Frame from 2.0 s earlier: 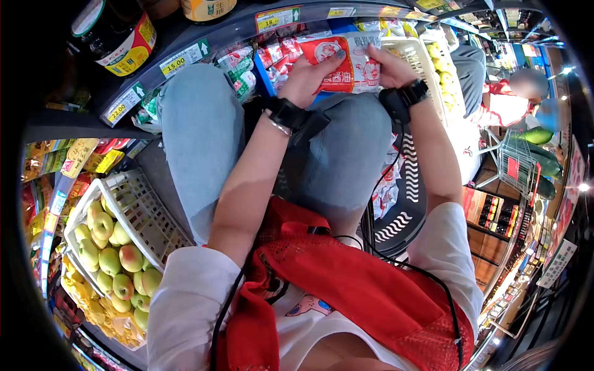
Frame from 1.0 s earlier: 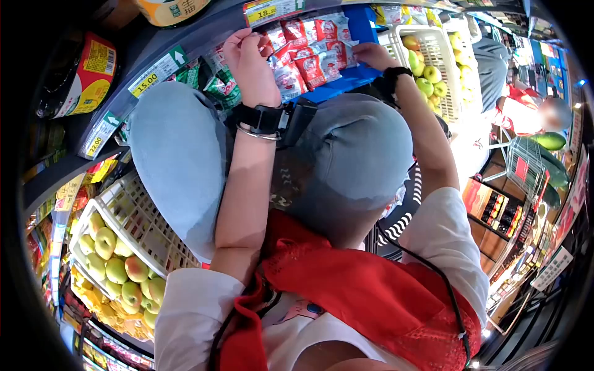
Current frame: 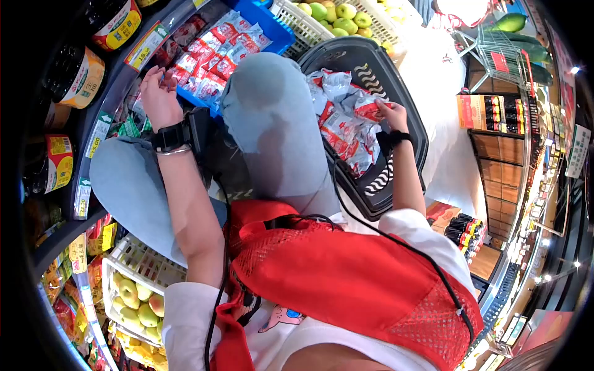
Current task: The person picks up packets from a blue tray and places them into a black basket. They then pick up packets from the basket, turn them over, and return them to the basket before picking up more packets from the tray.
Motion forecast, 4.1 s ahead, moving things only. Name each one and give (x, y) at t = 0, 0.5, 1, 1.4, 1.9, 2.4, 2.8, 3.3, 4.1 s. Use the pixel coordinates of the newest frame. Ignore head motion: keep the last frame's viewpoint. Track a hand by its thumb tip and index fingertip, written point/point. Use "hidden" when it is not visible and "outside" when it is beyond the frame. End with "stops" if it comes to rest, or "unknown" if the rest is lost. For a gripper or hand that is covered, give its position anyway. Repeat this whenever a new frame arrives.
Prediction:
red and white soy sauce packet: (366, 107) (326, 37) (237, 36) (257, 6) (241, 43) (249, 43) stops
red and white soy sauce packet: hidden hidden hidden hidden hidden hidden (331, 86) (332, 84) (349, 79)
left hand: (159, 70)/(156, 65) (277, 84)/(257, 24) (258, 62)/(252, 39) (252, 63)/(252, 42) (235, 46)/(237, 35) (179, 49)/(178, 41) (172, 68)/(176, 58) (195, 91)/(191, 88) (197, 67)/(200, 60)
right hand: (377, 100)/(378, 104) outside (272, 33)/(264, 24) (278, 1)/outside (246, 26)/(246, 27) (337, 31)/(339, 30) (319, 91)/(321, 85) (307, 104)/(312, 93) (368, 66)/(361, 63)

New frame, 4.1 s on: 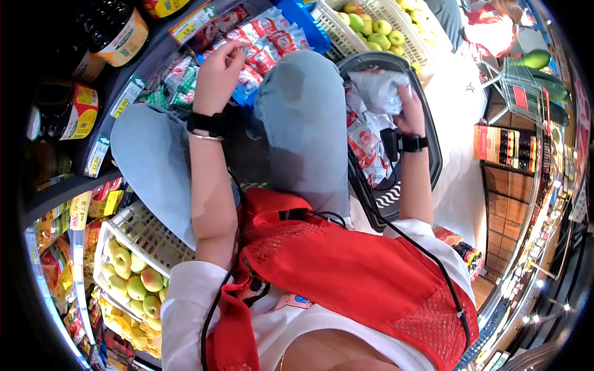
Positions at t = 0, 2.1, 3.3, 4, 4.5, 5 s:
red and white soy sauce packet: (380, 91) (231, 40) hidden hidden hidden hidden
red and white soy sauce packet: hidden hidden (376, 112) (363, 93) (333, 74) (345, 40)
left hand: (244, 51)/(248, 45) (265, 54)/(261, 53) (257, 50)/(250, 59) (279, 55)/(271, 59) (338, 90)/(325, 57) (342, 87)/(347, 41)
right hand: (399, 82)/(392, 78) (220, 35)/(217, 32) (368, 102)/(374, 100) (380, 88)/(372, 90) (351, 118)/(363, 101) (350, 62)/(357, 43)

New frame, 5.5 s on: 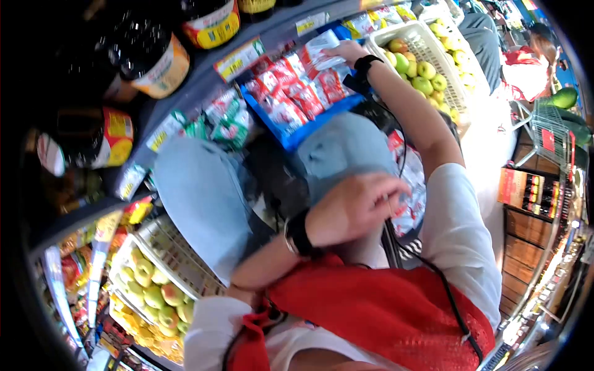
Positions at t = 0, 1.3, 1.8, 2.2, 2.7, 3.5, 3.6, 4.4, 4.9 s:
red and white soy sauce packet: (320, 53) (280, 61) hidden hidden hidden hidden hidden hidden hidden
red and white soy sauce packet: hidden hidden (412, 164) (418, 172) (417, 171) (351, 294) (347, 286) (324, 36) (311, 49)
left hand: (396, 196)/(404, 187) (349, 130)/(365, 123) (298, 134)/(312, 122) (275, 133)/(287, 119) (317, 156)/(335, 148) (353, 189)/(347, 143) (359, 175)/(352, 130) (370, 147)/(381, 134) (373, 140)/(386, 133)
right hand: (325, 55)/(330, 52) (280, 56)/(278, 48) (432, 137)/(432, 134) (406, 168)/(428, 176) (420, 160)/(422, 159) (430, 166)/(379, 147) (425, 161)/(370, 148) (325, 30)/(323, 29) (309, 51)/(309, 40)

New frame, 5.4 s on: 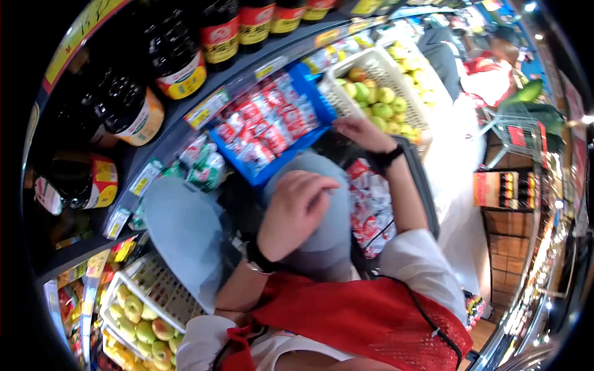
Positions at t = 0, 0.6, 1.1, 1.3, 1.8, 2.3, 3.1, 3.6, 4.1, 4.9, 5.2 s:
red and white soy sauce packet: hidden (379, 213) (382, 208) (377, 203) (385, 199) (300, 230) (318, 104) (246, 142) (247, 139) hidden hidden
left hand: (323, 191)/(331, 183) (301, 216)/(310, 209) (267, 207)/(279, 198) (286, 205)/(296, 199) (299, 206)/(308, 196) (297, 237)/(289, 203) (307, 292)/(313, 294) (283, 258)/(284, 251) (293, 248)/(293, 241) (285, 277)/(296, 276) (312, 275)/(329, 278)
right hand: (341, 127)/(336, 123) (382, 206)/(389, 200) (375, 196)/(385, 196) (368, 190)/(378, 191) (404, 190)/(394, 187) (338, 236)/(354, 212) (322, 110)/(318, 96) (240, 128)/(237, 132) (240, 124)/(240, 129) (375, 178)/(374, 175) (352, 199)/(360, 192)

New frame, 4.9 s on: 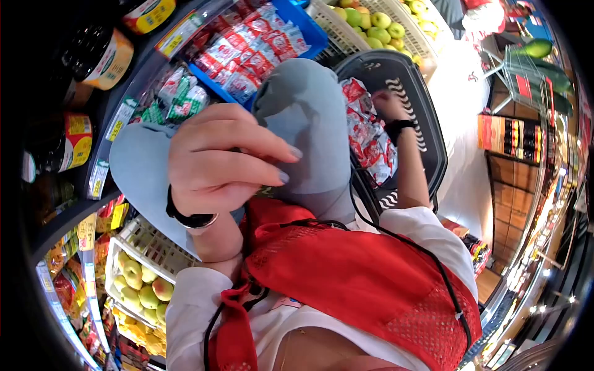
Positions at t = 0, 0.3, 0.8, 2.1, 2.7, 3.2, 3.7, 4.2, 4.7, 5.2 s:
red and white soy sauce packet: hidden (360, 123) (363, 129) (306, 16) (252, 29) stops
red and white soy sauce packet: hidden hidden hidden hidden hidden hidden (369, 130) (369, 126) (343, 102) (313, 90)
left hand: (254, 175)/(267, 172) (294, 174)/(317, 173) (266, 204)/(284, 203) (288, 93)/(281, 60) (287, 73)/(290, 62) (280, 76)/(285, 65) (292, 76)/(296, 69) (293, 83)/(297, 75) (320, 117)/(301, 55) (298, 96)/(270, 44)
right hand: (375, 97)/(374, 95) (351, 121)/(360, 114) (350, 124)/(363, 130) (311, 15)/(307, 8) (253, 38)/(258, 26) (324, 4)/outside (358, 131)/(373, 119) (371, 118)/(375, 122) (376, 76)/(402, 77) (336, 86)/(316, 57)

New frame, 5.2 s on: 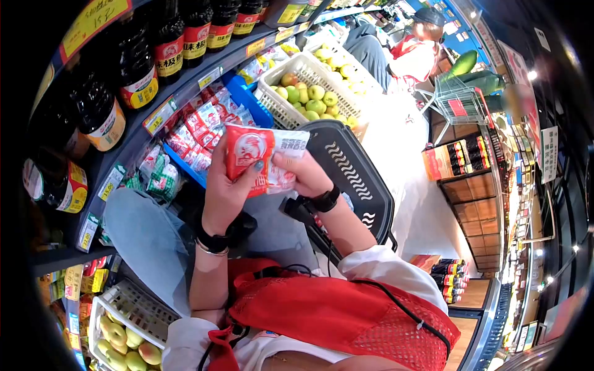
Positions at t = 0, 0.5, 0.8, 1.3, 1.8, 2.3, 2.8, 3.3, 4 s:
red and white soy sauce packet: (265, 160) (252, 102) (229, 100) (225, 107) (225, 107) (225, 107) hidden hidden hidden
red and white soy sauce packet: hidden hidden hidden hidden (296, 162) (317, 161) (283, 154) (180, 149) (197, 143)
left hand: (256, 163)/(237, 130) (113, 175)/(103, 167) (108, 173)/(102, 172) (122, 167)/(119, 167) (138, 178)/(137, 172) (157, 169)/(157, 164) (267, 174)/(256, 143) (189, 148)/(184, 140) (90, 211)/(79, 207)
right hand: (278, 154)/(264, 137) (253, 92)/(254, 89) (242, 91)/(246, 84) (312, 97)/(309, 92) (295, 158)/(299, 148) (328, 149)/(325, 154) (316, 125)/(304, 112) (199, 127)/(192, 126) (211, 134)/(209, 132)

